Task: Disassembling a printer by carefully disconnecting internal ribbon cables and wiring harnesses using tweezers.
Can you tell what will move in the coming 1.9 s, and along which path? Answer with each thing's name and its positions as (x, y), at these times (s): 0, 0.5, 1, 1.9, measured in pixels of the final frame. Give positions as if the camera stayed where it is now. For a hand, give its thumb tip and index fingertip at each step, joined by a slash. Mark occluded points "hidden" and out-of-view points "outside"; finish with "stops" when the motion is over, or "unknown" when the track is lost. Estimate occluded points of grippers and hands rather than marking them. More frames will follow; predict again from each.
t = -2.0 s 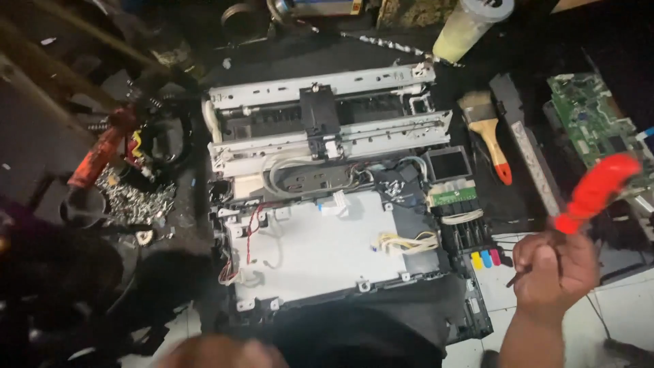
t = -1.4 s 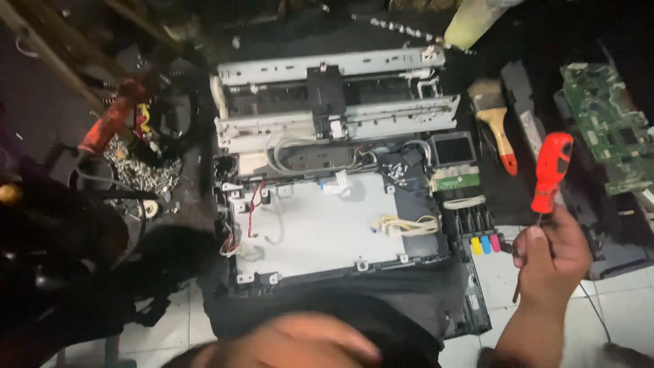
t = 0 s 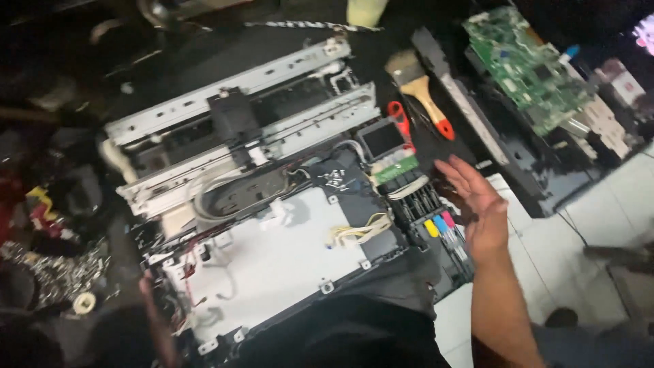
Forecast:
metal tweezers: (419, 114) (419, 114) (421, 121) (521, 164)
open printer chassis: hidden hidden (251, 184) (279, 197)
right hand: (495, 204)/(451, 163) (497, 212)/(436, 151) (430, 143)/(431, 133) (509, 194)/(519, 169)

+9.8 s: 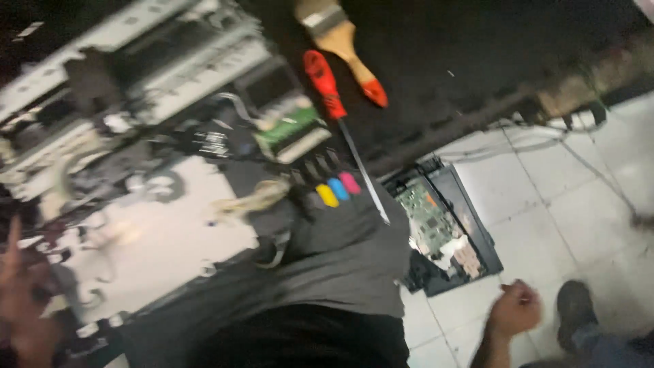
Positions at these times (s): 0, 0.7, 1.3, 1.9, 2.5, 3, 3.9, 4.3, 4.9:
red-handled screwdriver: (336, 110) (336, 110) (336, 110) (305, 94) (190, 80) stops
metal tweezers: hidden hidden (367, 178) (381, 160) (385, 141) (391, 120) (233, 22) (239, 13) (228, 1)
open printer chassis: hidden (138, 180) (166, 173) (169, 174) (113, 185) (131, 176) (93, 182) stops
right hand: (519, 289)/(509, 282) (329, 225)/(320, 198) (356, 187)/(352, 157) (371, 181)/(365, 142) (395, 126)/(398, 105) (360, 124)/(377, 106) (213, 34)/(223, 27) (224, 31)/(226, 31) (217, 34)/(218, 34)

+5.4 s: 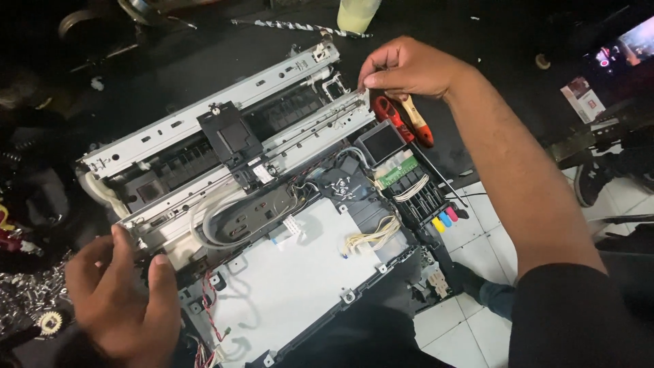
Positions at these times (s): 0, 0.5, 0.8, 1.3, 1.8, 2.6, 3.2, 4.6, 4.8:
metal tweezers: (385, 71) (388, 71) (388, 73) (389, 71) (379, 63) (384, 67) (378, 65) hidden (385, 312)
open printer chassis: (276, 215) (276, 215) (276, 215) (276, 215) (276, 215) (276, 215) (276, 215) (280, 210) (270, 201)
left hand: (159, 257)/(119, 226) (159, 258)/(120, 230) (157, 259)/(120, 229) (160, 261)/(119, 229) (160, 266)/(119, 229) (157, 266)/(119, 229) (159, 266)/(119, 230) (179, 362)/(164, 335) (190, 349)/(182, 325)
right hand: (366, 83)/(361, 89) (370, 89)/(367, 85) (367, 88)/(367, 87) (368, 82)/(365, 86) (366, 81)/(360, 85) (371, 83)/(363, 88) (366, 80)/(357, 89) (380, 294)/(378, 273) (365, 292)/(365, 280)

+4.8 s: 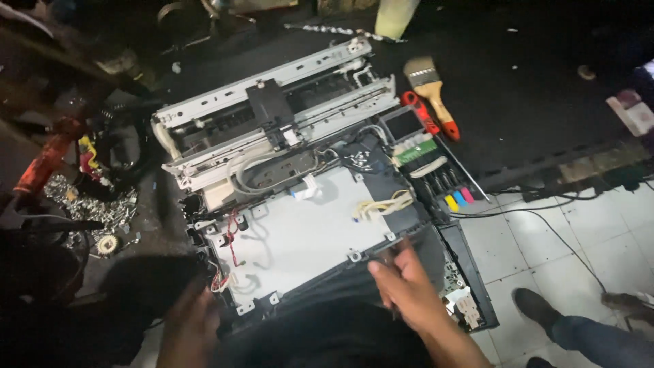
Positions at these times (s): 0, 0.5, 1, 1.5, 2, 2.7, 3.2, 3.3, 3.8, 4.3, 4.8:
metal tweezers: (391, 291) (423, 281) (433, 250) hidden hidden (421, 198) (252, 179) (239, 184) (277, 159) (322, 129) (369, 98)
open printer chassis: (296, 179) (294, 203) (283, 186) (310, 169) (314, 171) stops
right hand: (374, 268)/(376, 260) (391, 249)/(401, 255) (391, 230)/(401, 213) (409, 172)/(407, 169) (453, 177)/(448, 156) (400, 201)/(380, 177) (248, 191)/(234, 173) (251, 183)/(249, 187) (161, 247)/(188, 258) (125, 219)/(145, 216) (366, 98)/(343, 92)

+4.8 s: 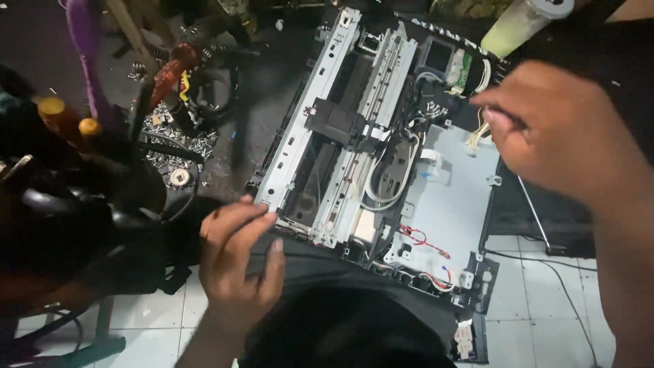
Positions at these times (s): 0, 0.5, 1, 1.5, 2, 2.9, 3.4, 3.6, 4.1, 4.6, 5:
metal tweezers: (503, 114) (466, 113) (522, 151) (534, 150) (539, 163) (431, 122) (377, 102) (396, 87) (416, 40) (401, 42) (400, 43)
black printhead carriage: (337, 122) (343, 126) (350, 129) (373, 55) (377, 62) (385, 74) (337, 120) stops
left hand: (275, 240)/(268, 220) (328, 150)/(336, 117) (331, 133)/(342, 119) (340, 51)/(356, 61) unknown
right hand: (500, 113)/(476, 101) (461, 124)/(447, 97) (513, 154)/(485, 117) (518, 151)/(491, 116) (509, 161)/(498, 135) (382, 52)/(394, 55) (369, 111)/(378, 125) (385, 96)/(383, 97) (412, 48)/(403, 41) (407, 48)/(401, 38) (414, 47)/(406, 45)

